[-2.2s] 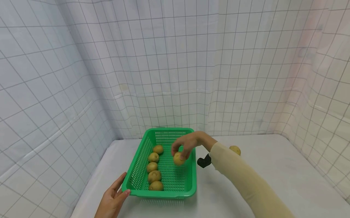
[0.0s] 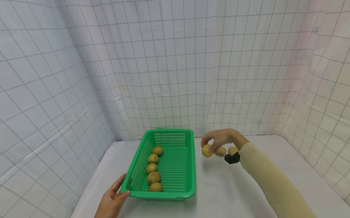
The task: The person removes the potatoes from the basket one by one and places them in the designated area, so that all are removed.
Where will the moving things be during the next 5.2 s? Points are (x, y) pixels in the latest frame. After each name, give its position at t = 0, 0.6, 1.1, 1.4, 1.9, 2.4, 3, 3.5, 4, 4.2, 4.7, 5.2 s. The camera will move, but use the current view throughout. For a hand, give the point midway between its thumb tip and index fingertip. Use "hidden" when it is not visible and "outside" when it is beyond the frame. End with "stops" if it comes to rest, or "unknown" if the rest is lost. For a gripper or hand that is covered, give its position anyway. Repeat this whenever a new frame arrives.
round yellow potato: (207, 151) (217, 150) (224, 151) (229, 149) (236, 147) (244, 148) (247, 153) stops
right hand: (201, 150) (210, 149) (218, 149) (222, 148) (228, 146) (236, 146) (240, 151) (240, 149) (239, 145) (236, 143) (228, 140) (221, 139)

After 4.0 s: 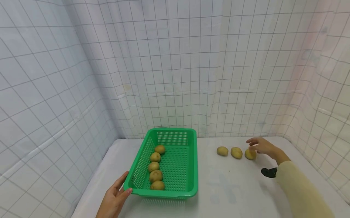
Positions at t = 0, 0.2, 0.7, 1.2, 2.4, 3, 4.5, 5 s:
right hand: (242, 146) (239, 144) (231, 141) (224, 139) (203, 143) (188, 146) (162, 149) (155, 153)

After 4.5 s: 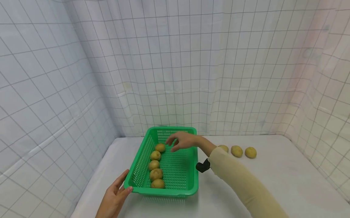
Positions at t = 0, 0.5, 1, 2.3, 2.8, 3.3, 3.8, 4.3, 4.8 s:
large oblong spotted potato: (156, 174) (156, 174) (156, 174) (157, 174) (159, 171) (164, 165) (169, 160) (176, 155) (182, 152)
right hand: (162, 148) (155, 152) (150, 162) (150, 174) (152, 171) (156, 166) (162, 160) (169, 155) (175, 151)

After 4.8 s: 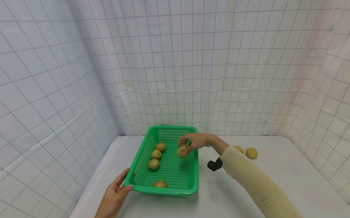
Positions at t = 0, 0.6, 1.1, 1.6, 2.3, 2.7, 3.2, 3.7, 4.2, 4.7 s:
large oblong spotted potato: (183, 151) (191, 148) (203, 144) (210, 143) (218, 143) (224, 142) (231, 141) (238, 141) (244, 142) (255, 143)
right hand: (176, 151) (184, 148) (195, 143) (203, 142) (212, 141) (218, 141) (225, 141) (232, 141) (238, 141) (248, 142)

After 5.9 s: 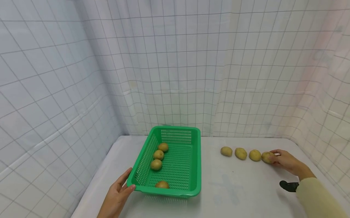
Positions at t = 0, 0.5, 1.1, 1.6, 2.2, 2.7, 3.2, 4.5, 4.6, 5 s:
right hand: (263, 155) (266, 154) (264, 151) (259, 148) (244, 144) (236, 144) (227, 144) (206, 144) (204, 144) (198, 144)

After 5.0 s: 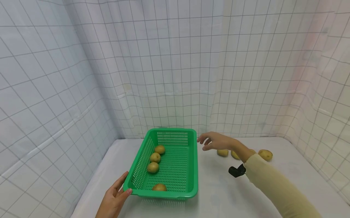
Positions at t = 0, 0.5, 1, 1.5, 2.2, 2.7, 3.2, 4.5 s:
oval brownish potato: (159, 188) (159, 188) (159, 188) (159, 188) (159, 188) (159, 188) (159, 188) (164, 175)
right hand: (194, 145) (187, 146) (178, 148) (168, 152) (156, 162) (151, 173) (152, 187) (157, 178)

